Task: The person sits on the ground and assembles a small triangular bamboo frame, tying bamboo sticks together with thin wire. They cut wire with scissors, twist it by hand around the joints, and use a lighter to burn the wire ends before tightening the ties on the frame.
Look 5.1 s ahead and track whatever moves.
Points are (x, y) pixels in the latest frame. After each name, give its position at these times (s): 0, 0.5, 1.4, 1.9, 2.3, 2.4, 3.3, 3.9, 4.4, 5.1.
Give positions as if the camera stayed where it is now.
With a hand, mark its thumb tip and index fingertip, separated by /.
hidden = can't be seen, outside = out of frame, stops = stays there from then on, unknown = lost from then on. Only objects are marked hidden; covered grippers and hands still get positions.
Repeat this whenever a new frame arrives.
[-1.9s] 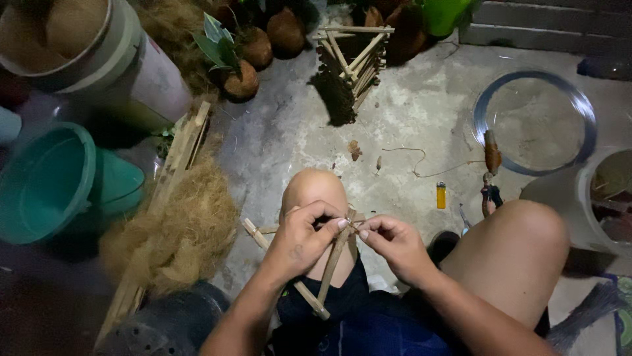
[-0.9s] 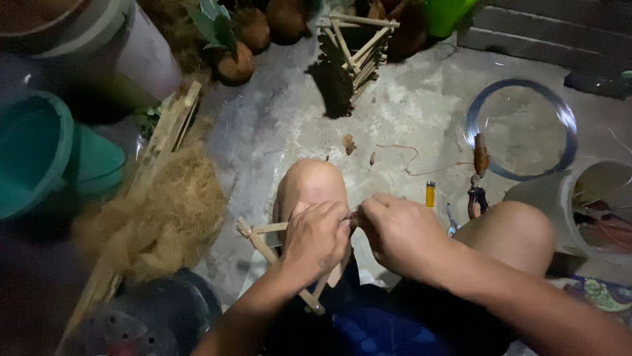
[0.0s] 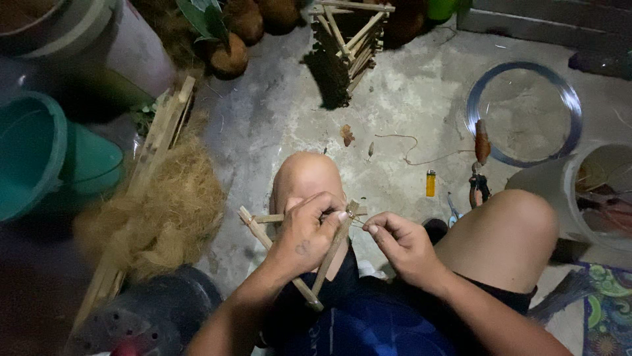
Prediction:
short piece of thin tying wire: (357, 223) (361, 224) (359, 223) (351, 206) (351, 202) (353, 205) (355, 213) (340, 209) (347, 210) (346, 210)
left hand: (340, 212)/(342, 209) (342, 214)/(341, 208) (343, 217)/(341, 210) (348, 225)/(345, 222) (354, 218)/(352, 210) (358, 220)/(357, 213) (351, 217)/(348, 210) (334, 213)/(336, 190) (341, 217)/(342, 206) (342, 219)/(342, 204)
right hand: (372, 228)/(366, 229) (382, 232)/(375, 234) (377, 234)/(370, 235) (355, 205)/(352, 208) (355, 204)/(354, 195) (356, 206)/(359, 196) (358, 223)/(356, 209) (351, 225)/(344, 219) (356, 219)/(355, 212) (355, 222)/(351, 212)

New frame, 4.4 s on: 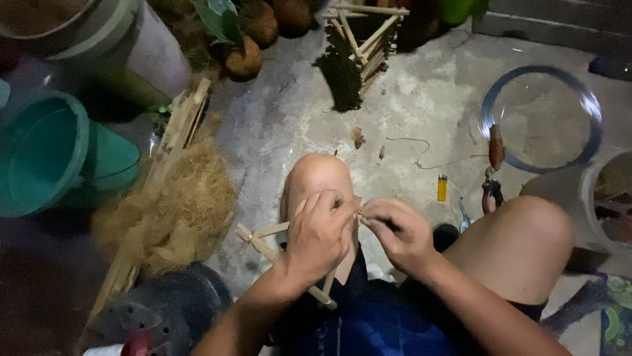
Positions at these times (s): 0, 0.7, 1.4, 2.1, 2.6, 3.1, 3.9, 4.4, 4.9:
small triangular bamboo frame: (309, 251) (311, 254) (309, 254) (310, 253) (311, 254) (319, 255) (333, 271) (333, 265) (334, 264)
short piece of thin tying wire: (358, 213) (357, 213) (354, 217) (355, 215) (353, 216) (319, 209) (325, 225) (323, 224) (318, 211)
left hand: (353, 220)/(354, 209) (354, 222)/(354, 207) (352, 225)/(350, 209) (347, 220)/(344, 213) (339, 217)/(338, 209) (304, 219)/(302, 215) (319, 228)/(315, 229) (314, 226)/(314, 226) (319, 219)/(319, 218)
right hand: (368, 222)/(367, 216) (367, 225)/(363, 215) (362, 221)/(357, 222) (364, 223)/(359, 219) (363, 222)/(360, 221) (339, 208)/(335, 209) (330, 223)/(346, 229) (335, 216)/(345, 226) (340, 215)/(338, 204)

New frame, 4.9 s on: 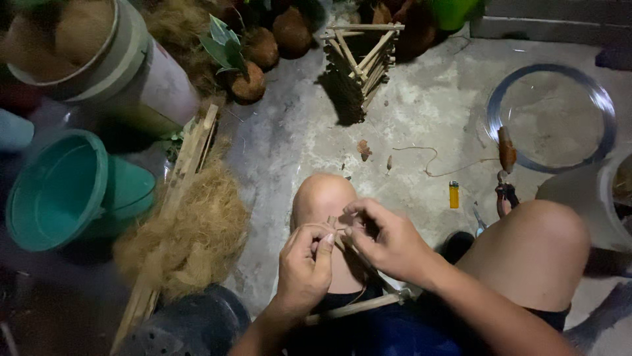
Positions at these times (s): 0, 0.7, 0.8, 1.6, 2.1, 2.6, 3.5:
left hand: (330, 235)/(329, 234) (322, 238)/(323, 229) (321, 236)/(325, 210) (326, 244)/(328, 229) (326, 241)/(311, 215) (327, 237)/(316, 224) (330, 245)/(330, 236)
right hand: (350, 230)/(347, 220) (333, 244)/(331, 234) (337, 245)/(331, 237) (343, 243)/(342, 235) (337, 240)/(334, 230) (341, 238)/(337, 234) (342, 234)/(339, 231)

